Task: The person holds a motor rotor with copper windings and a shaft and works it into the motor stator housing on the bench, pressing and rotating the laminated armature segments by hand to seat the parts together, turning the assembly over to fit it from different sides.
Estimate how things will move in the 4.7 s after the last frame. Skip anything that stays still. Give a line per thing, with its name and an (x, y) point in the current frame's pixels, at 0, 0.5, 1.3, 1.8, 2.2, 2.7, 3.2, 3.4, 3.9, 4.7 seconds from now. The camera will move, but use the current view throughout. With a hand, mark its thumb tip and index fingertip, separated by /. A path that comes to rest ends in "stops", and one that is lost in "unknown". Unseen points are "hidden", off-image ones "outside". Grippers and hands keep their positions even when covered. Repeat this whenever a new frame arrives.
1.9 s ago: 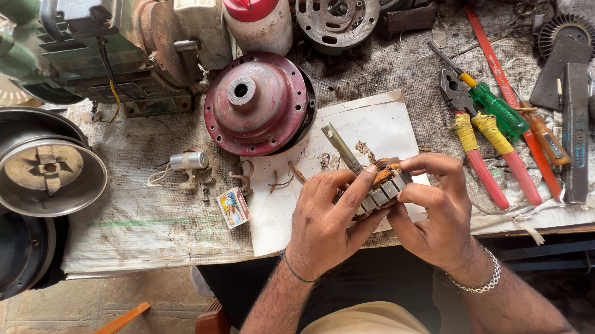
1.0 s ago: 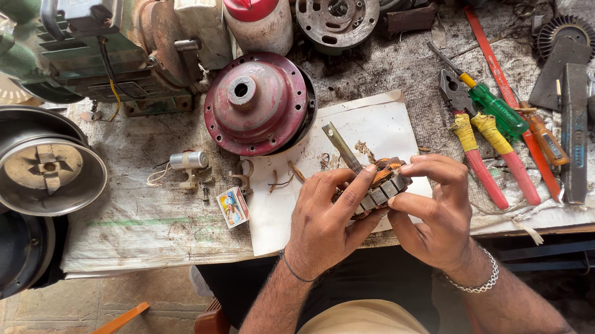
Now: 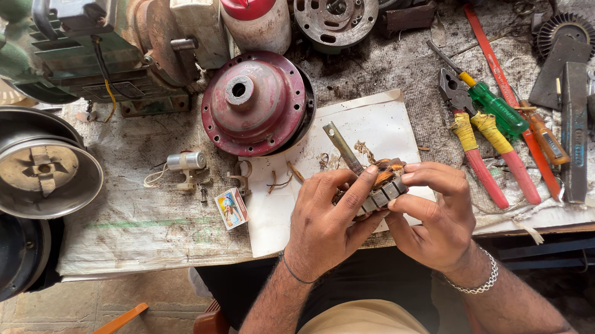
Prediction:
copper-wound motor rotor with shaft: (376, 189) (357, 183) (308, 204) (333, 208) (331, 216) (323, 234) (390, 258) (389, 260) (359, 277) (381, 263)
left hand: (382, 213)/(373, 167) (366, 208)/(355, 164) (310, 224)/(293, 182) (342, 231)/(327, 190) (339, 243)/(324, 204) (329, 253)/(315, 216) (382, 272)/(363, 248) (379, 277)/(362, 255) (364, 291)/(345, 269) (379, 275)/(372, 253)
right hand: (387, 203)/(394, 201) (371, 197)/(379, 194) (316, 203)/(328, 183) (344, 219)/(354, 216) (341, 235)/(349, 234) (338, 240)/(339, 242) (398, 257)/(413, 260) (401, 260)/(414, 261) (373, 280)/(388, 277) (388, 270)/(395, 273)

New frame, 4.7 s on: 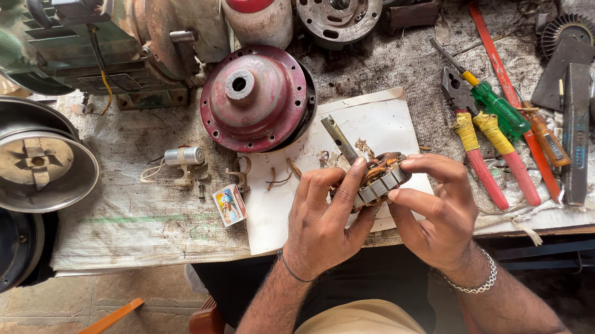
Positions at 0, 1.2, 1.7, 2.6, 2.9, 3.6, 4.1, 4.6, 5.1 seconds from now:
copper-wound motor rotor with shaft: (375, 180) (380, 174) (387, 178) (398, 183) stops
left hand: (370, 203)/(360, 158) (382, 202)/(376, 160) (388, 203)/(386, 166) (400, 212)/(395, 167) (404, 218)/(399, 173) (406, 212)/(399, 166) (400, 212)/(394, 167) (400, 215)/(392, 168) (403, 214)/(397, 169)
right hand: (385, 196)/(395, 192) (388, 189)/(395, 189) (402, 188)/(400, 192) (405, 195)/(434, 187) (410, 201)/(436, 195) (409, 197)/(427, 193) (405, 197)/(423, 192) (403, 198)/(421, 193) (410, 198)/(425, 196)

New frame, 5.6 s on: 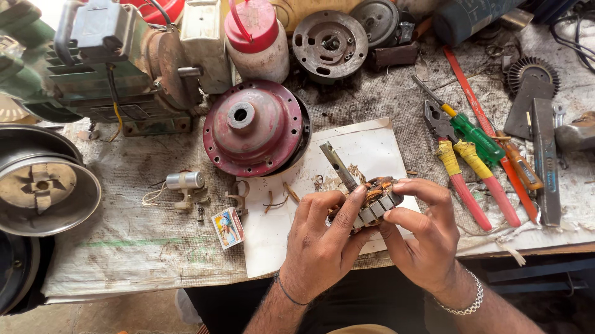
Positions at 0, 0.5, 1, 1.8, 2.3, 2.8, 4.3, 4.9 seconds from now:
copper-wound motor rotor with shaft: (370, 202) (373, 196) (376, 188) (376, 192) (376, 191) (375, 193) (380, 190) (375, 189)
left hand: (372, 231)/(362, 187) (369, 232)/(366, 179) (356, 223)/(364, 170) (361, 235)/(348, 189) (360, 234)/(349, 187) (358, 237)/(347, 187) (362, 224)/(351, 190) (363, 221)/(352, 180)
right hand: (378, 216)/(390, 210) (385, 209)/(396, 203) (385, 206)/(401, 195) (389, 206)/(404, 199) (387, 205)/(403, 199) (376, 220)/(395, 205) (395, 207)/(417, 192) (380, 213)/(390, 204)

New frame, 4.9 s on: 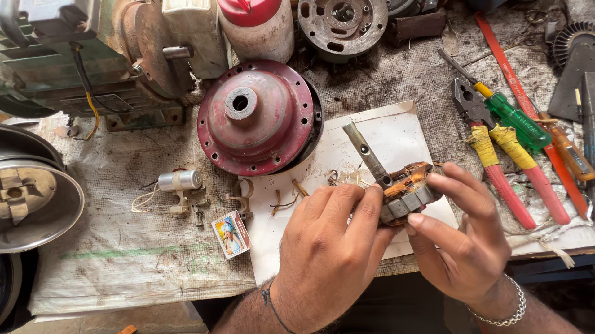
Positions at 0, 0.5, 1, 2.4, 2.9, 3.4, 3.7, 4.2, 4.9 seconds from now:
copper-wound motor rotor with shaft: (402, 195) (397, 193) (399, 187) (361, 192) (357, 193) (360, 198) (358, 193) (365, 192) (370, 194)
left hand: (390, 233)/(376, 187) (383, 231)/(370, 185) (374, 227)/(370, 182) (356, 226)/(349, 176) (354, 233)/(339, 187) (339, 240)/(320, 208) (340, 234)/(319, 204) (350, 238)/(331, 209) (365, 243)/(341, 213)
right hand: (406, 220)/(421, 211) (406, 212)/(416, 206) (398, 207)/(424, 194) (380, 213)/(401, 186) (375, 216)/(401, 187) (377, 219)/(409, 193) (377, 218)/(406, 185) (377, 220)/(413, 183) (381, 211)/(418, 177)

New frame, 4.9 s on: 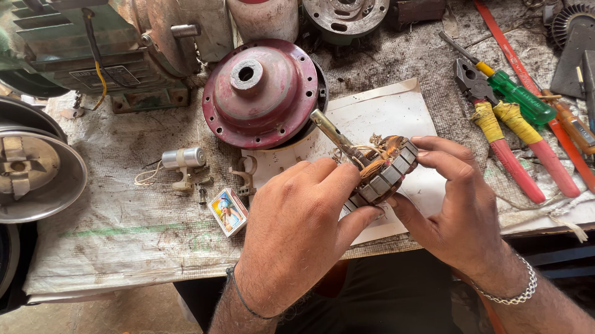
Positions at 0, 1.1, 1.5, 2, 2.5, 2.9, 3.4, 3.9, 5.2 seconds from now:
copper-wound motor rotor with shaft: (377, 173) (382, 174) (379, 169) (381, 172) (388, 171) (393, 169) (383, 173) (374, 181) (372, 177)
left hand: (373, 222)/(349, 191) (378, 219)/(353, 188) (377, 213)/(358, 175) (371, 216)/(335, 180) (367, 220)/(342, 197) (377, 217)/(353, 191) (378, 209)/(357, 182) (373, 219)/(358, 182) (370, 214)/(354, 171)
right hand: (388, 195)/(427, 155) (383, 211)/(408, 184) (384, 211)/(398, 181) (383, 209)/(404, 181) (391, 201)/(422, 175) (397, 194)/(431, 168) (391, 197)/(426, 166) (397, 192)/(414, 174) (390, 198)/(420, 166)

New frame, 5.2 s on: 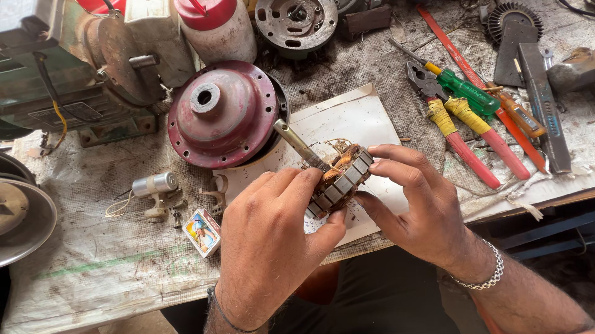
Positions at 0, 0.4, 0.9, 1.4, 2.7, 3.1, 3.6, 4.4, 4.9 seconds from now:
copper-wound motor rotor with shaft: (337, 180) (338, 180) (344, 182) (348, 184) (348, 178) (349, 178) (357, 178) (357, 174) (365, 176)
left hand: (338, 217)/(317, 177) (345, 216)/(321, 170) (349, 223)/(330, 176) (354, 227)/(332, 177) (358, 218)/(333, 172) (358, 217)/(334, 171) (368, 220)/(341, 175) (373, 213)/(342, 174) (384, 221)/(358, 181)
right hand: (359, 199)/(379, 165) (359, 199)/(379, 164) (363, 197)/(387, 168) (371, 192)/(391, 170) (376, 181)/(393, 168) (376, 189)/(391, 171) (388, 183)/(398, 173) (389, 180)/(396, 169) (398, 180)/(401, 171)

